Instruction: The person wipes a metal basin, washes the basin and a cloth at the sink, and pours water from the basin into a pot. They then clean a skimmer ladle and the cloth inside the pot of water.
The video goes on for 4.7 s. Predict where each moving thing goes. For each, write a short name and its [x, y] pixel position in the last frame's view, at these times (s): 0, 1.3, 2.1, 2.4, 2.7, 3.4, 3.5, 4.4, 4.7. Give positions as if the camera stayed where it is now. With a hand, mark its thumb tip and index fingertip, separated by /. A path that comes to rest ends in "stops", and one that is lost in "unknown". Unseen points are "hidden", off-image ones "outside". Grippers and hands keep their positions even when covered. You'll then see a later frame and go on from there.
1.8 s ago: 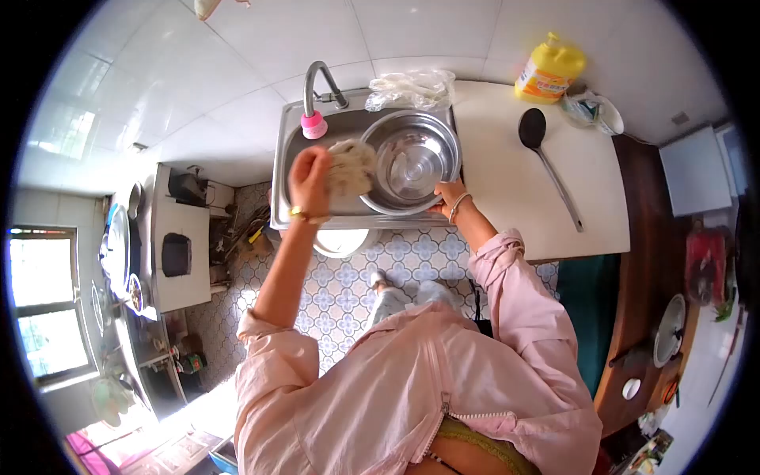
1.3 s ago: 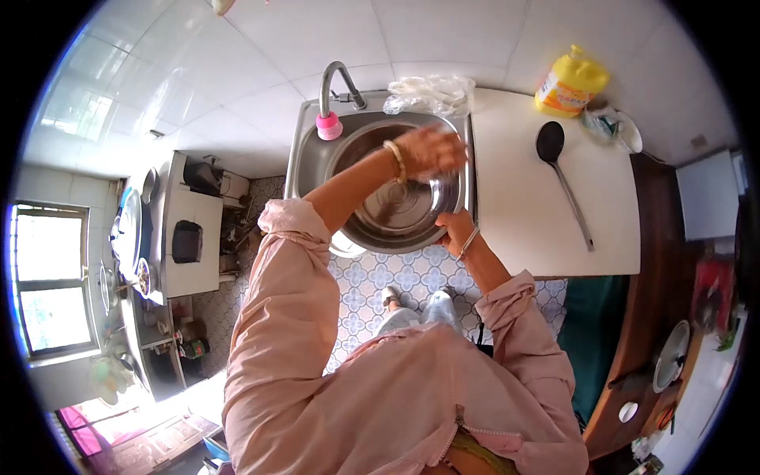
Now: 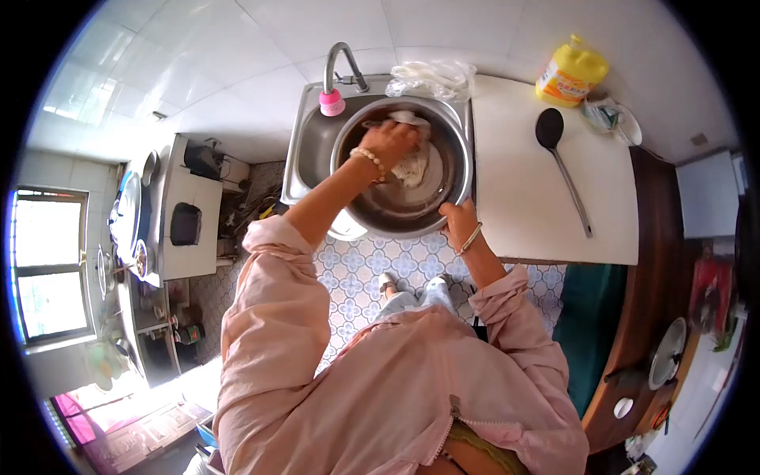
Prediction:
stainless steel basin: [403, 169] [429, 154] [498, 121] [445, 114] [434, 184] [513, 205] [510, 195] [621, 194] [620, 195]
beige dishcloth: [410, 150] [381, 169] [376, 165] [481, 193] [460, 146] [473, 148] [442, 135] [361, 253] [348, 264]
left hand: [404, 156]/[414, 145] [380, 169]/[389, 160] [384, 187]/[381, 173] [471, 222]/[486, 211] [437, 123]/[443, 87] [473, 183]/[482, 154] [453, 171]/[464, 155] [363, 260]/[355, 264] [346, 272]/[341, 272]
right hand: [441, 206]/[443, 189] [465, 202]/[471, 179] [514, 171]/[514, 160] [454, 197]/[444, 177] [451, 197]/[435, 187] [463, 206]/[454, 195] [457, 210]/[449, 198] [604, 233]/[607, 232] [607, 219]/[608, 223]

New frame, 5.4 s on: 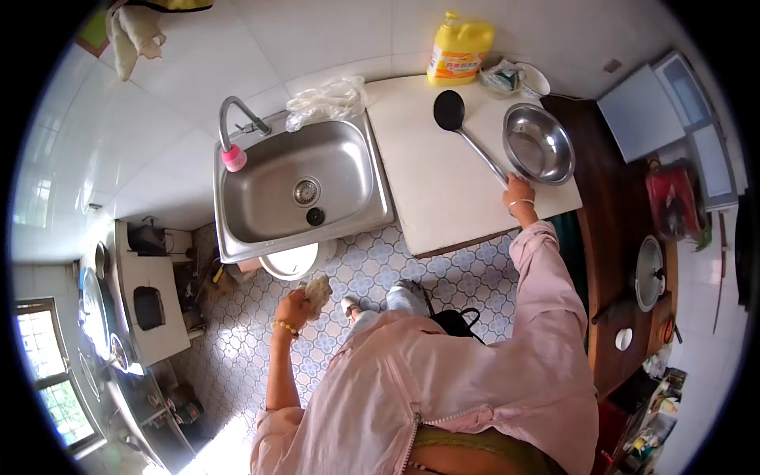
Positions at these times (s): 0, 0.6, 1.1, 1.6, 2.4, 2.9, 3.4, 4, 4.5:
beige dishcloth: [316, 296] [317, 297] [292, 276] [290, 201] [242, 276] [236, 417] [208, 461] [174, 457] [150, 413]
black ladle with long metal handle: [470, 140] [464, 138] [436, 157] [339, 128] [243, 224] [151, 414] [138, 464] [111, 448] [121, 437]
left hand: [306, 301]/[306, 298] [305, 303]/[306, 298] [272, 276]/[279, 277] [269, 193]/[278, 191] [222, 271]/[230, 269] [229, 422]/[229, 415] [207, 468]/[203, 461] [172, 461]/[170, 456] [144, 410]/[145, 406]
right hand: [510, 188]/[512, 178] [489, 191]/[489, 183] [463, 204]/[459, 193] [404, 198]/[397, 190] [329, 224]/[321, 222] [197, 360]/[199, 359] [155, 420]/[159, 423] [133, 423]/[134, 423] [156, 439]/[155, 433]

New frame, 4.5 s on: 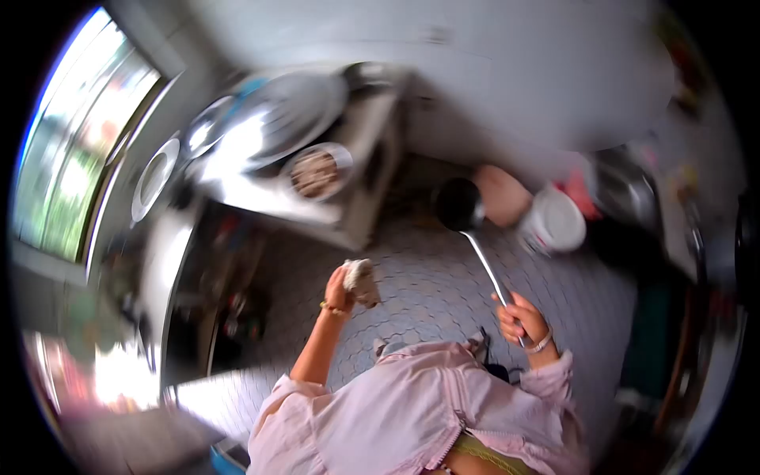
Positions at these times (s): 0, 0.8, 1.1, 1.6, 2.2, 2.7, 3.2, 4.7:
beige dishcloth: [361, 283] [618, 211] [662, 197] [683, 167] [684, 163] [683, 164] [684, 165] [626, 256]
black ladle with long metal handle: [482, 255] [686, 252] [702, 236] [711, 216] [707, 191] [707, 189] [707, 190] [658, 255]
left hand: [348, 270]/[358, 265] [620, 190]/[622, 200] [665, 183]/[665, 188] [689, 162]/[687, 159] [695, 164]/[691, 164] [694, 166]/[688, 165] [695, 166]/[689, 165] [628, 259]/[622, 251]
right hand: [512, 309]/[499, 300] [684, 280]/[681, 272] [702, 258]/[699, 252] [713, 230]/[710, 226] [711, 203]/[707, 200] [711, 200]/[708, 197] [710, 201]/[707, 198] [675, 261]/[662, 259]

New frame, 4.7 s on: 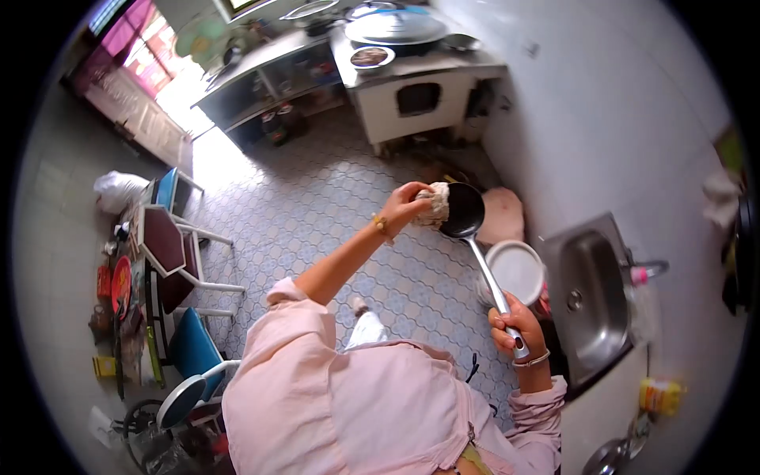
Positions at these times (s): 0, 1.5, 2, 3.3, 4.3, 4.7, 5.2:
beige dishcloth: [433, 204] [264, 20] [286, 0] [313, 8] [313, 13] [319, 6] [312, 17]
black ladle with long metal handle: [481, 261] [271, 12] outside [308, 5] stops
left hand: [428, 202]/[432, 193] [260, 22]/[263, 18] [282, 1]/outside [314, 11]/[315, 11] [312, 14]/[313, 15] [316, 8]/[318, 6] [310, 16]/[314, 16]
right hand: [505, 316]/[491, 291] [275, 15]/[275, 16] [303, 3]/[303, 3] [304, 8]/[307, 10] [306, 8]/[307, 10] stops

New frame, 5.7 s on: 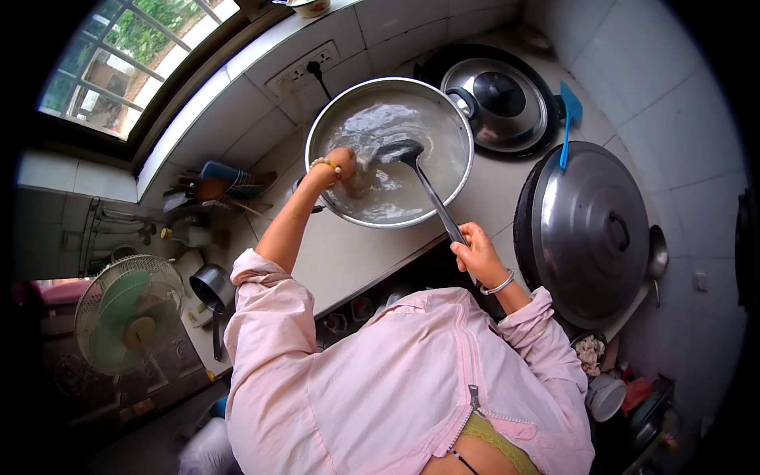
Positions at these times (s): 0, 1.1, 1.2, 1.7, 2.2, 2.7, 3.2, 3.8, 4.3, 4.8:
beige dishcloth: [356, 176] [384, 135] [389, 142] [400, 155] [427, 173] [362, 143] [368, 151] [405, 131] [377, 151] [377, 150]
black ladle with long metal handle: [430, 190] [423, 180] [425, 181] [424, 177] [402, 156] [432, 163] [431, 177] [418, 191] [415, 173] [416, 175]
left hand: [353, 159]/[351, 157] [379, 137]/[384, 141] [383, 145]/[387, 142] [401, 166]/[405, 155] [414, 184]/[417, 174] [352, 150]/[356, 145] [368, 139]/[366, 140] [401, 131]/[403, 129] [372, 139]/[378, 131] [378, 169]/[381, 160]
right hand: [454, 243]/[455, 236] [448, 243]/[446, 237] [446, 239]/[445, 235] [438, 213]/[438, 211] [430, 203]/[430, 201] [461, 213]/[453, 208] [461, 228]/[458, 225] [454, 244]/[452, 237] [444, 229]/[441, 232] [460, 208]/[460, 222]

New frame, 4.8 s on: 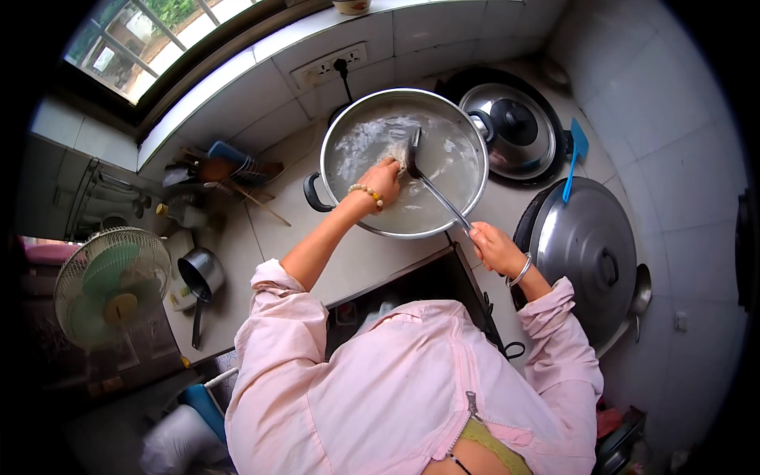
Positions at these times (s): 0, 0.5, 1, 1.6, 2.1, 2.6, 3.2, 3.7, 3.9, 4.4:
beige dishcloth: [395, 159] [380, 175] [383, 167] [433, 159] [410, 145] [415, 179] [394, 171] [391, 170] [393, 172] [399, 169]
black ladle with long metal handle: [435, 190] [451, 198] [456, 190] [439, 194] [435, 201] [435, 190] [498, 203] [530, 252] [508, 250] [493, 235]
left hand: [395, 178]/[397, 169] [383, 163]/[379, 155] [380, 156]/[377, 149] [430, 172]/[439, 161] [407, 159]/[407, 150] [408, 193]/[410, 182] [387, 181]/[388, 172] [393, 166]/[392, 160] [405, 154]/[401, 154] [407, 174]/[407, 148]
right hand: [473, 228]/[470, 241] [482, 218]/[478, 227] [475, 230]/[465, 216] [468, 233]/[454, 215] [462, 242]/[447, 221] [455, 250]/[450, 223] [512, 267]/[499, 254] [521, 301]/[518, 292] [504, 294]/[500, 287] [494, 271]/[489, 268]

